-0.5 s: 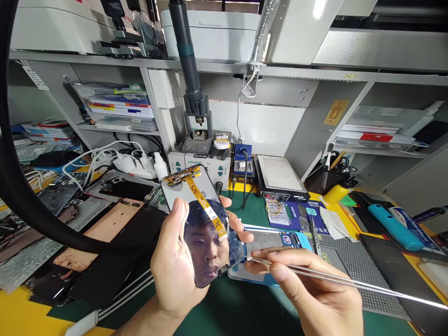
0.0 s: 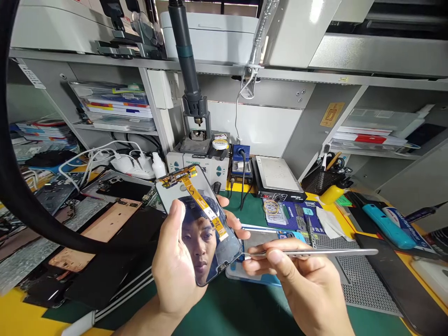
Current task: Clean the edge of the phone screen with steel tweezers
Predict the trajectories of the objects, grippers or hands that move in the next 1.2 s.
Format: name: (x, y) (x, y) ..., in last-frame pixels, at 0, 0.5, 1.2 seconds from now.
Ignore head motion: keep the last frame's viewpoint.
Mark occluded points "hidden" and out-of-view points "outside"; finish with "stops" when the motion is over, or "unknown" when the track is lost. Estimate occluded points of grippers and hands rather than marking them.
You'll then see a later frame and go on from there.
long steel tweezers: (310, 253) (301, 246) (315, 256)

